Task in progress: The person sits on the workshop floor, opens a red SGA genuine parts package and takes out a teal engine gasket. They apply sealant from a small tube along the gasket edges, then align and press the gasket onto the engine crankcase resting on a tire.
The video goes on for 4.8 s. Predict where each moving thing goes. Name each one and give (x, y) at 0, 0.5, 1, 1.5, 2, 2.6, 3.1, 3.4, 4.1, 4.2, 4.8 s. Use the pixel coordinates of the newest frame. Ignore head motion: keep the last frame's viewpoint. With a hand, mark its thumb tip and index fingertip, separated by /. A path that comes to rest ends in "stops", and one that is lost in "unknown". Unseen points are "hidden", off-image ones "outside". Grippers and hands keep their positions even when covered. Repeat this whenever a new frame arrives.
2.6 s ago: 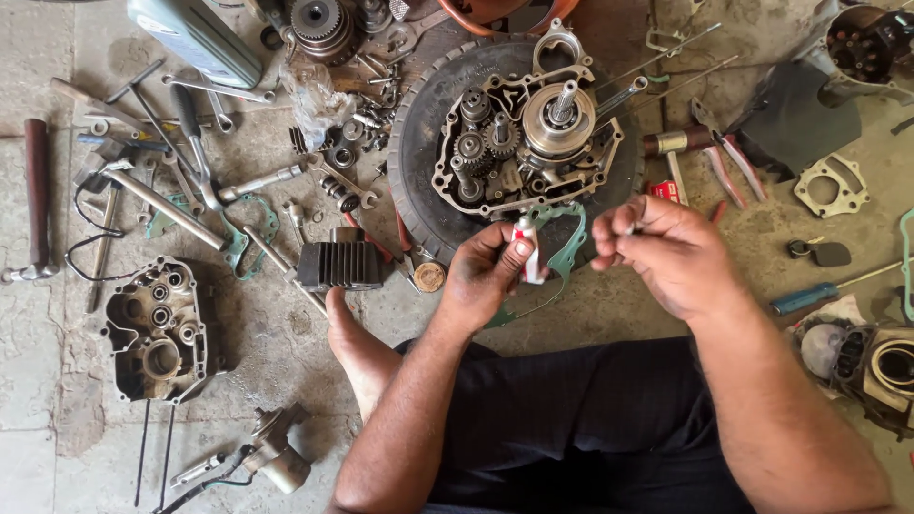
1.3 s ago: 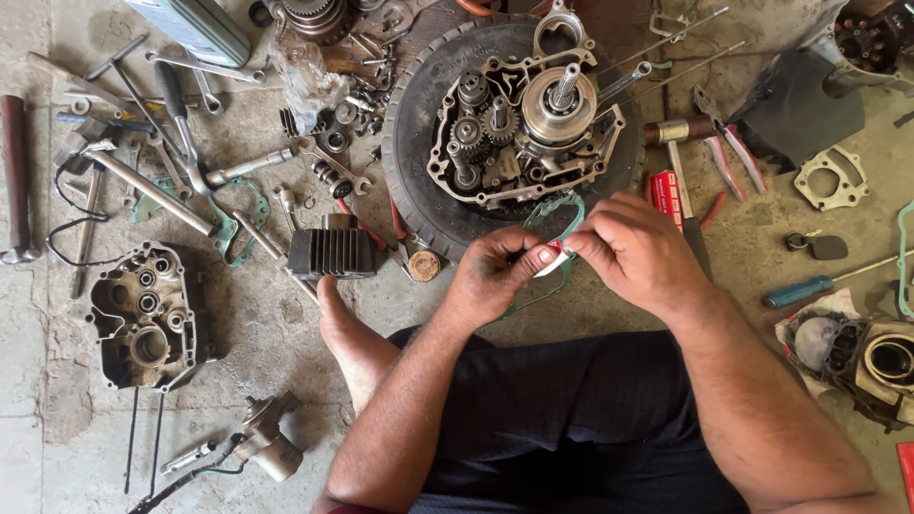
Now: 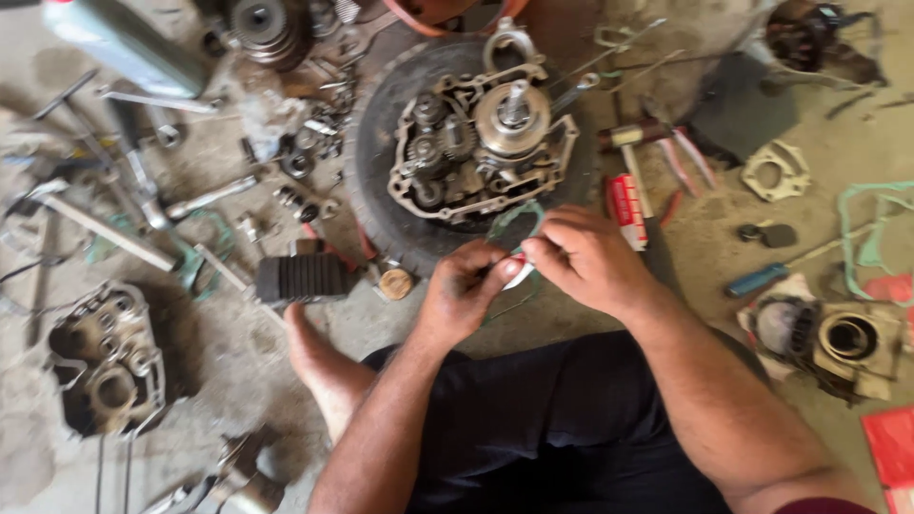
teal engine gasket: (520, 228) (526, 254) (504, 244) (521, 260) (528, 244) (532, 258) (523, 258) (531, 252) (520, 259) (520, 258) (518, 250)
small red and white sealant tube: (517, 271) (654, 185) stops
left hand: (517, 265)/(516, 267) (480, 241)/(482, 226) (433, 234)/(429, 218) (458, 248)/(459, 239) (477, 245)/(468, 247) (485, 246)/(476, 250) (490, 248)/(480, 256) (482, 243)/(473, 252) (495, 252)/(487, 250) (485, 248)/(478, 250) (462, 240)/(452, 244)
right hand: (531, 244)/(554, 248) (728, 175)/(764, 195) outside outside (510, 271)/(523, 221) (547, 198)/(551, 206) (515, 243)/(524, 238) (545, 225)/(549, 209) (512, 262)/(517, 249) (518, 256)/(522, 246) (556, 203)/(554, 207)

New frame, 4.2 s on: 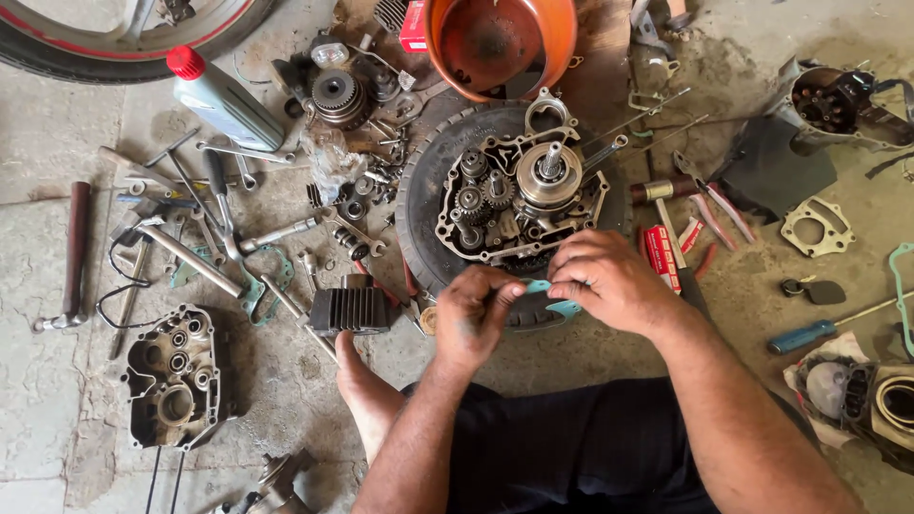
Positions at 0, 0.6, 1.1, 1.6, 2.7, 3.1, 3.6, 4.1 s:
teal engine gasket: (554, 297) (552, 290) (536, 296) (532, 286) (552, 298) (547, 303) (541, 287) (544, 297)
left hand: (521, 286)/(514, 287) (500, 278)/(491, 281) (496, 278)/(487, 278) (460, 264)/(458, 267) (514, 291)/(532, 263) (516, 291)/(529, 265) (493, 270)/(497, 252) (519, 287)/(531, 264)
right hand: (552, 295)/(556, 286) (589, 248)/(587, 251) (562, 289)/(561, 280) (573, 275)/(579, 270) (559, 296)/(569, 272) (546, 294)/(552, 284) (572, 272)/(577, 269) (538, 303)/(547, 287)

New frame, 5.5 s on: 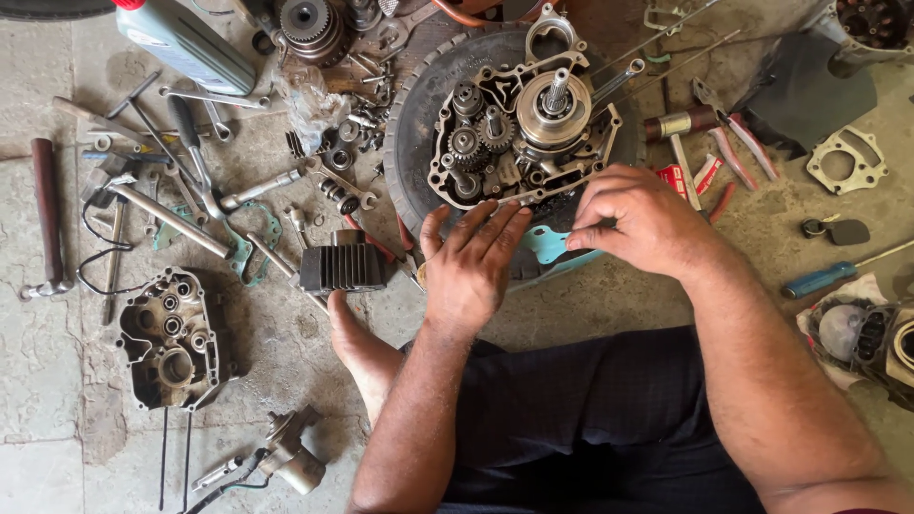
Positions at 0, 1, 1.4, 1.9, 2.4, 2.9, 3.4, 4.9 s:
teal engine gasket: (550, 248) (555, 241) (552, 253) (555, 248) (557, 222) (555, 243) (548, 213) (551, 240)
left hand: (502, 238)/(523, 210) (502, 236)/(519, 212) (523, 252)/(538, 221) (503, 244)/(522, 215) (479, 228)/(507, 206) (496, 241)/(519, 212) (473, 226)/(488, 199) (486, 234)/(511, 212)
right hand: (570, 247)/(583, 235) (577, 219)/(585, 215) (549, 275)/(552, 241) (565, 270)/(569, 240) (596, 261)/(590, 202) (577, 250)/(583, 237) (603, 250)/(611, 244) (588, 249)/(591, 233)

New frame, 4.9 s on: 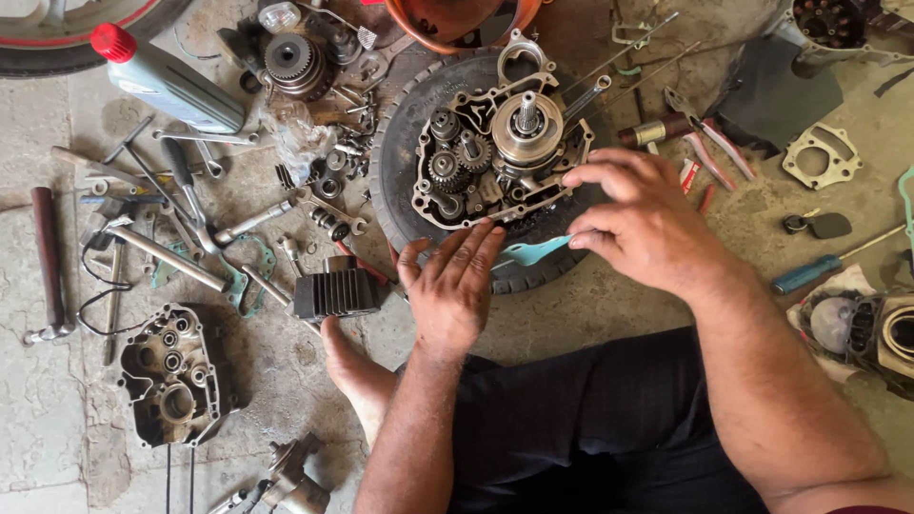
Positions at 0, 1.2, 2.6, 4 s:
teal engine gasket: (537, 251) (541, 227) (530, 210) (548, 241)
left hand: (474, 250)/(496, 227) (460, 237)/(473, 220) (442, 235)/(434, 222) (508, 255)/(524, 230)
right hand: (574, 258)/(576, 243) (601, 198)/(594, 177) (596, 190)/(596, 167) (532, 260)/(560, 237)

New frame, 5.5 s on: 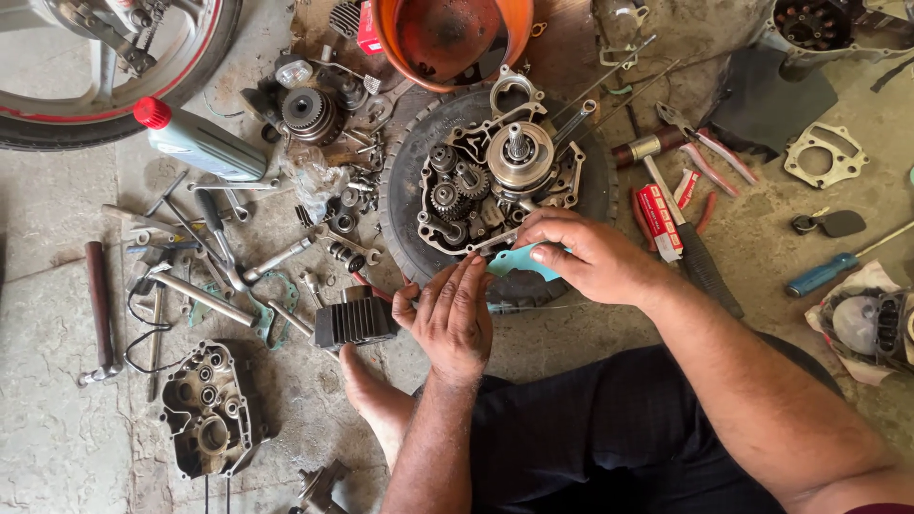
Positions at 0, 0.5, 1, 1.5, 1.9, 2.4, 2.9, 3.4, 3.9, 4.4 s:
teal engine gasket: (523, 263) (528, 265) (530, 271) (523, 255) (515, 252) (516, 262) (535, 255) (546, 257) (554, 256) (547, 250)
small red and white sealant tube: (685, 188) (685, 188) (685, 188) (685, 188) (685, 188) (685, 188) (704, 163) (714, 149) (732, 176) (768, 178)
left hand: (481, 271)/(477, 257) (486, 274)/(486, 259) (484, 274)/(482, 257) (471, 269)/(462, 257) (464, 266)/(454, 252) (503, 277)/(472, 246) (499, 276)/(458, 244) (515, 274)/(477, 243) (518, 271)/(478, 237) (512, 267)/(469, 235)
right hand: (531, 254)/(521, 250) (516, 297)/(534, 256) (523, 259)/(523, 255) (550, 233)/(548, 224) (540, 250)/(539, 231) (547, 257)/(548, 239) (689, 187)/(686, 178) (699, 157)/(709, 156) (726, 126)/(729, 128) (757, 107)/(751, 110)

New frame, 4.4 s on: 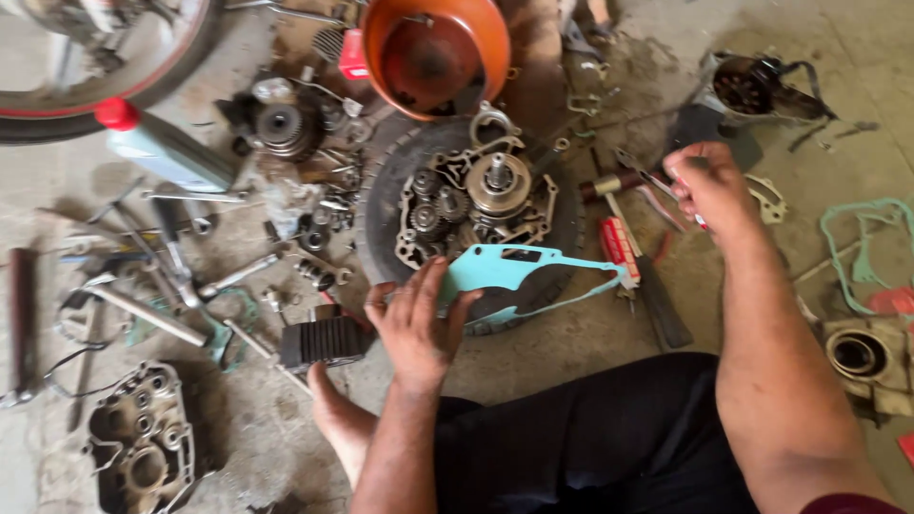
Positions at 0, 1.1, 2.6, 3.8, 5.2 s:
teal engine gasket: (514, 274) (509, 272) (506, 268) (484, 261) (492, 259)
small red and white sealant tube: (698, 216) hidden (636, 201) (520, 265) (577, 225)
right hand: (686, 154)/(682, 157) (665, 206)/(667, 226) (636, 207)/(619, 175) (527, 278)/(516, 266) (585, 230)/(590, 237)

